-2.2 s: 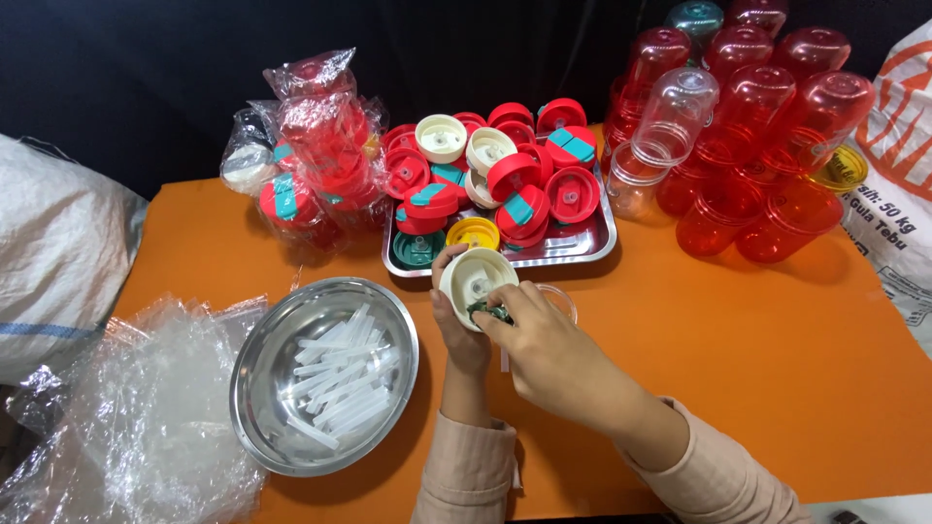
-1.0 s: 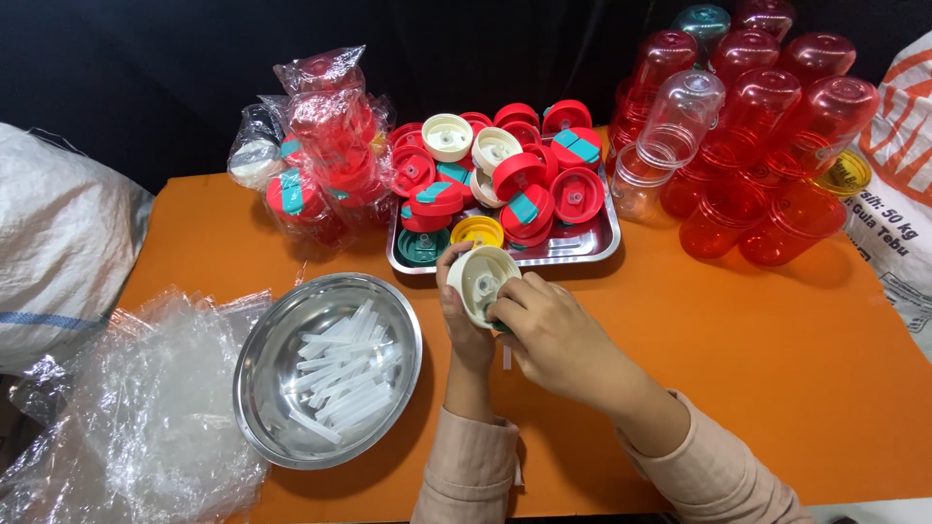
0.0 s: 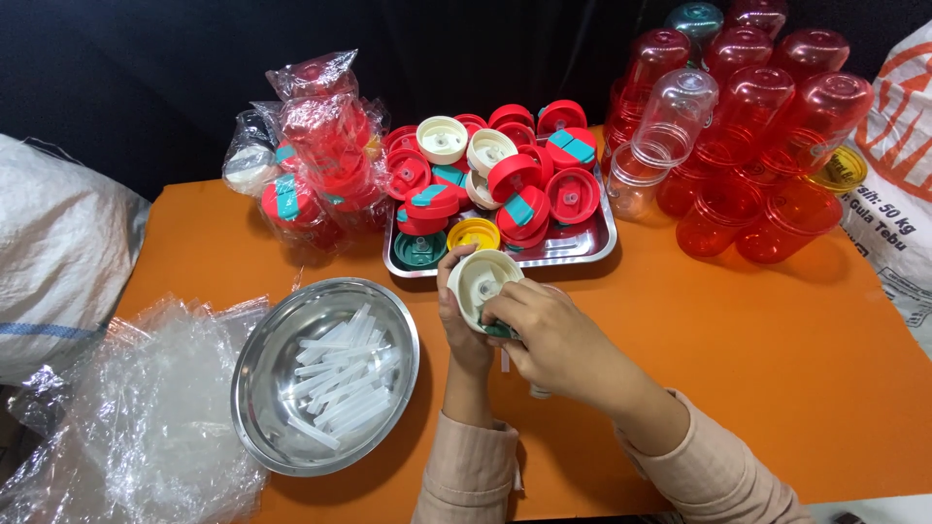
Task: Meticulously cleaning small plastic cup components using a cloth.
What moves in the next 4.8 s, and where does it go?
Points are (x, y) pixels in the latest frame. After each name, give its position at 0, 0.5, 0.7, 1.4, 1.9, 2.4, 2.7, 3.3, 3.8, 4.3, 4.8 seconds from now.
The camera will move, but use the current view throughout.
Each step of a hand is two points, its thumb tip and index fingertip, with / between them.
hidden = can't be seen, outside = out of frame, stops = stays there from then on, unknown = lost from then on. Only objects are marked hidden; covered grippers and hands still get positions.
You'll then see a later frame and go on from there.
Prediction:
cream cup lid with grey flip tab: (486, 290) (497, 273) (497, 272) (489, 285) (484, 277) (489, 276) (494, 271) (495, 268) (499, 279) (490, 273) (490, 276)
green patterned cloth: (497, 327) (513, 305) (506, 305) (519, 304) (515, 302) (500, 309) (501, 304) (510, 302) (517, 310) (502, 310) (502, 310)
left hand: (443, 293)/(475, 249) (453, 303)/(461, 245) (460, 298)/(467, 244) (433, 291)/(469, 245) (436, 288)/(478, 247) (437, 286)/(470, 233) (453, 292)/(492, 249) (444, 280)/(495, 234) (442, 294)/(474, 248) (437, 283)/(483, 235) (434, 285)/(484, 240)
right hand: (491, 338)/(490, 326) (517, 315)/(513, 306) (514, 318)/(504, 312) (522, 321)/(518, 304) (518, 327)/(509, 303) (501, 323)/(495, 311) (507, 317)/(499, 308) (517, 312)/(504, 299) (540, 326)/(516, 313) (507, 320)/(486, 307) (525, 330)/(499, 318)

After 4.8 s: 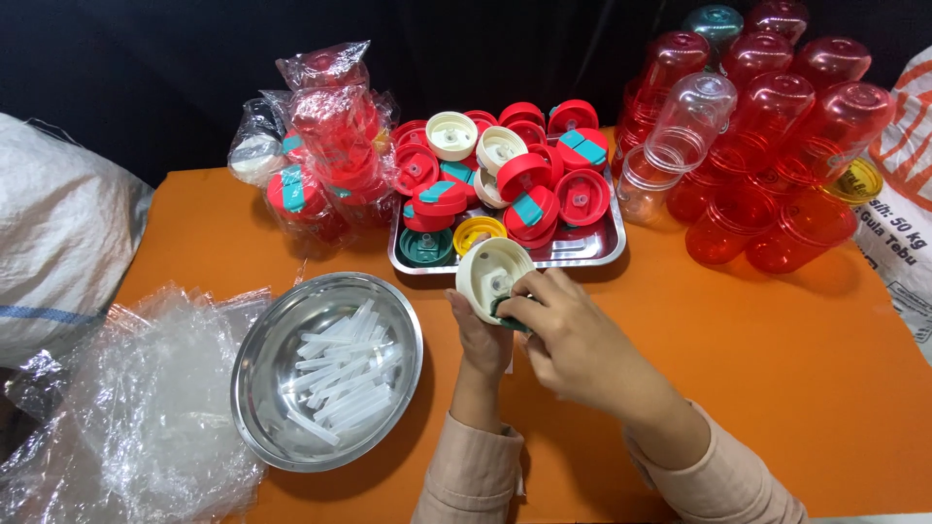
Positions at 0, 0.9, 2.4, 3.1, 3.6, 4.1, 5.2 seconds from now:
cream cup lid with grey flip tab: (497, 279) (506, 300) (512, 304) (513, 303) (491, 294) (477, 290) (484, 288)
green patterned cloth: (508, 314) (533, 267) (546, 278) (560, 272) (533, 276) (518, 292) (528, 270)
left hand: (440, 286)/(492, 242) (446, 286)/(521, 262) (452, 281)/(524, 265) (453, 282)/(529, 274) (432, 267)/(492, 259) (409, 273)/(482, 267) (426, 280)/(472, 249)
right hand: (531, 335)/(505, 323) (551, 285)/(521, 275) (567, 308)/(523, 291) (568, 285)/(539, 257) (566, 302)/(518, 284) (550, 334)/(498, 297) (556, 314)/(509, 267)

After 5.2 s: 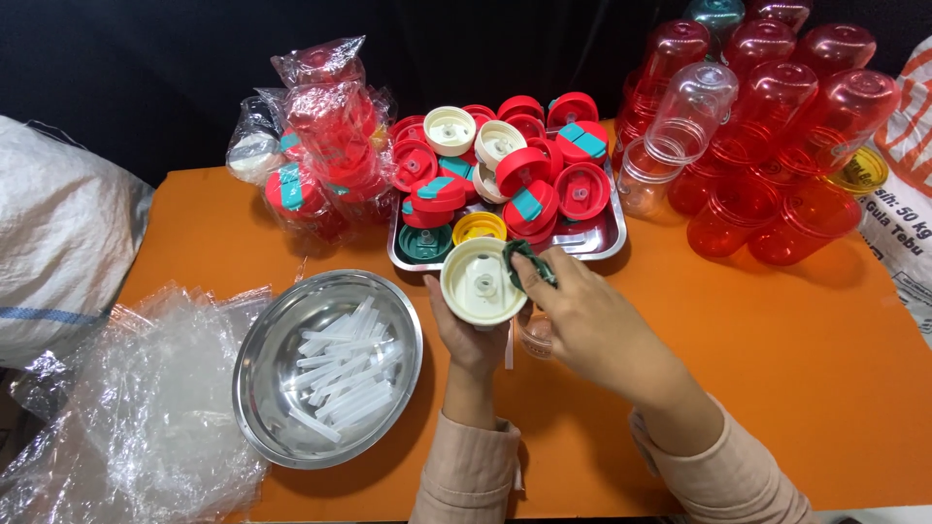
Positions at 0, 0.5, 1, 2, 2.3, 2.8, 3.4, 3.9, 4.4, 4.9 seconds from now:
cream cup lid with grey flip tab: (484, 282) (487, 265) (497, 266) (499, 262) (499, 266) (513, 277) (498, 270) (495, 271) (488, 268) (489, 277)
green patterned cloth: (527, 263) (535, 261) (538, 276) (523, 287) (530, 284) (541, 265) (524, 283) (528, 272) (502, 297) (521, 281)
left hand: (425, 275)/(470, 243) (440, 279)/(463, 239) (453, 295)/(457, 247) (499, 315)/(461, 225) (510, 323)/(473, 225) (536, 319)/(497, 231) (524, 307)/(454, 228) (509, 312)/(443, 226) (470, 322)/(446, 230) (474, 313)/(451, 226)
right hand: (556, 307)/(507, 261) (567, 307)/(523, 266) (536, 304)/(521, 273) (544, 327)/(504, 292) (543, 310)/(500, 290) (557, 286)/(519, 271) (542, 316)/(501, 290) (554, 306)/(505, 273) (537, 332)/(480, 297) (539, 316)/(496, 279)

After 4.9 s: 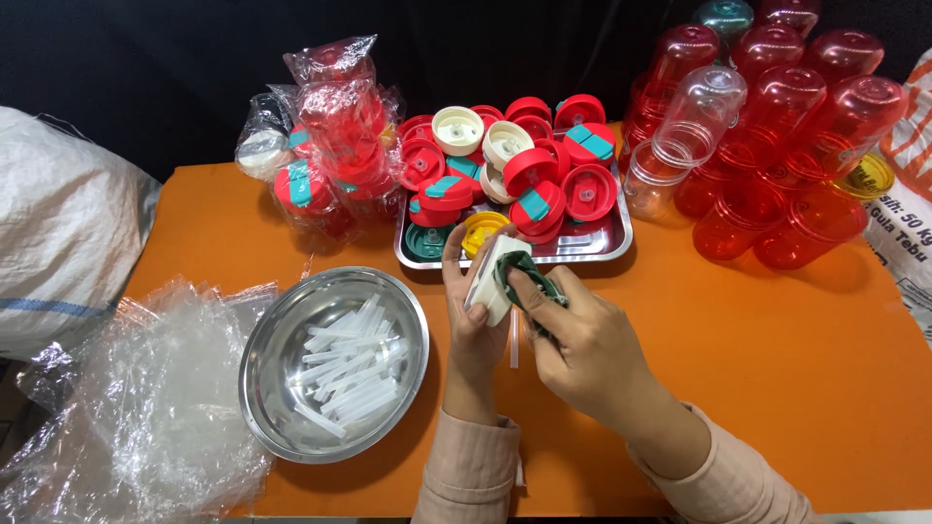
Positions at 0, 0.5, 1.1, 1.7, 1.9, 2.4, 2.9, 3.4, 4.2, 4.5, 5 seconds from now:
cream cup lid with grey flip tab: (497, 278) (487, 278) (483, 272) (484, 280) (482, 286) (478, 272) (480, 266) (482, 266) (480, 264) (480, 278) (486, 278)
green patterned cloth: (529, 282) (535, 270) (501, 302) (514, 298) (531, 281) (508, 296) (510, 295) (517, 287) (501, 297) (522, 285) (525, 285)
left hand: (481, 313)/(458, 227) (471, 311)/(451, 235) (453, 310)/(439, 235) (463, 304)/(451, 233) (464, 312)/(453, 233) (460, 299)/(432, 234) (456, 290)/(450, 249) (468, 292)/(449, 249) (469, 321)/(450, 249) (458, 303)/(457, 245) (463, 314)/(462, 246)
right hand: (546, 318)/(504, 280) (547, 308)/(518, 271) (524, 346)/(476, 296) (534, 332)/(491, 287) (544, 320)/(512, 266) (531, 338)/(489, 285) (523, 341)/(501, 285) (515, 328)/(516, 277) (505, 348)/(491, 286) (526, 323)/(516, 266) (523, 329)/(516, 272)

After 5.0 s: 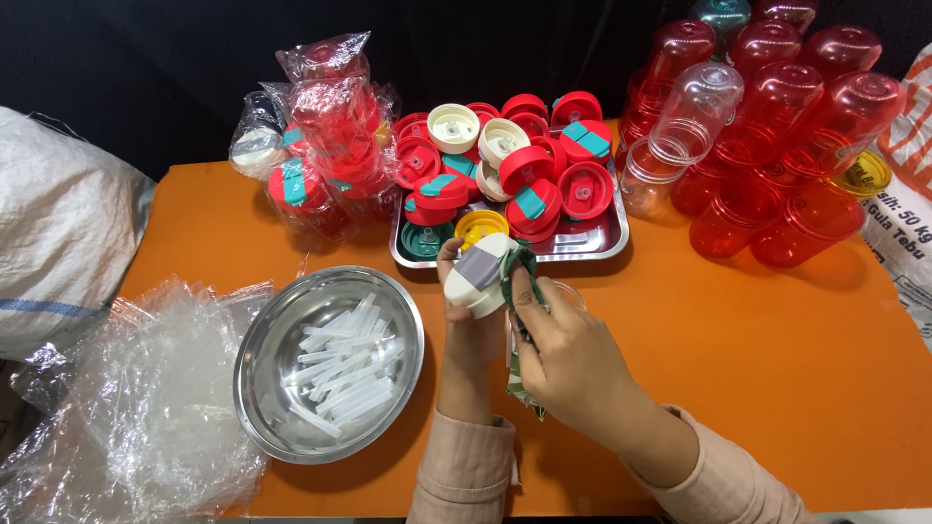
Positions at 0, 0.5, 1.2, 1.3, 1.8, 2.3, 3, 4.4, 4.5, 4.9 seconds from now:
cream cup lid with grey flip tab: (482, 275) (482, 267) (469, 271) (463, 275) (458, 285) (459, 276) (464, 271) (472, 296) stops
green patterned cloth: (521, 282) (501, 296) (482, 311) (485, 305) (505, 286) (502, 286) (493, 298) (502, 293) (513, 277) (507, 293)
left hand: (459, 312)/(459, 244) (433, 272)/(482, 235) (427, 265)/(450, 232) (417, 277)/(453, 241) (415, 280)/(449, 249) (406, 279)/(441, 244) (400, 285)/(431, 238) (415, 295)/(461, 262) (422, 292)/(469, 261) (418, 288)/(460, 259)
right hand: (519, 327)/(513, 269) (520, 341)/(487, 283) (491, 364)/(467, 317) (494, 357)/(472, 313) (511, 332)/(493, 281) (507, 331)/(492, 277) (504, 347)/(477, 297) (514, 338)/(491, 306) (522, 326)/(503, 300) (526, 333)/(497, 304)

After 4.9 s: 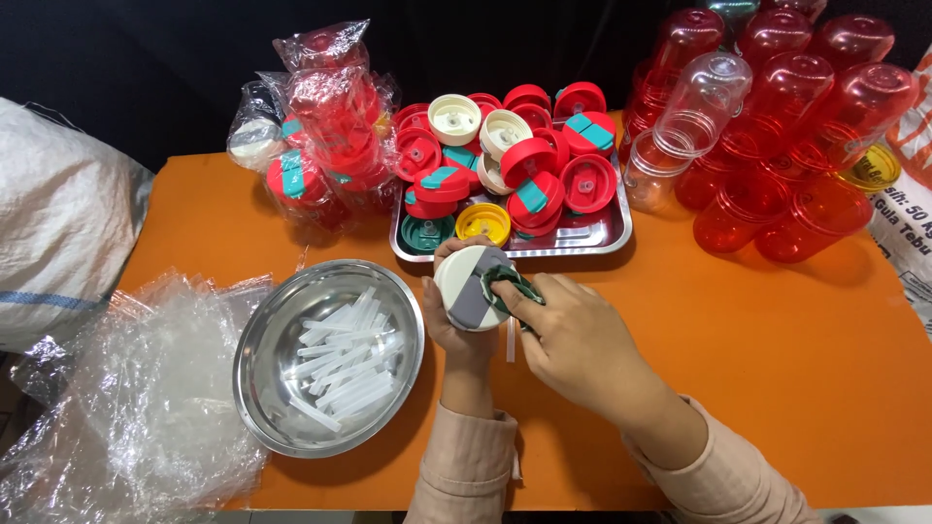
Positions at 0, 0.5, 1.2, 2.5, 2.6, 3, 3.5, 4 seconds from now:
cream cup lid with grey flip tab: (476, 287) (479, 287) (489, 270) (508, 303) (511, 303) (499, 270) (492, 271) (481, 271)
green patterned cloth: (511, 287) (507, 293) (516, 278) (575, 309) (577, 303) (583, 290) (521, 290) (513, 291)
left hand: (421, 281)/(464, 251) (425, 287)/(463, 252) (450, 289)/(470, 242) (478, 307)/(509, 254) (475, 301)/(510, 252) (446, 301)/(475, 230) (477, 348)/(466, 243) (470, 323)/(449, 247)
right hand: (530, 327)/(501, 298) (519, 334)/(491, 301) (500, 322)/(507, 275) (539, 331)/(543, 295) (538, 320)/(539, 292) (539, 289)/(546, 265) (519, 320)/(502, 296) (523, 331)/(482, 293)

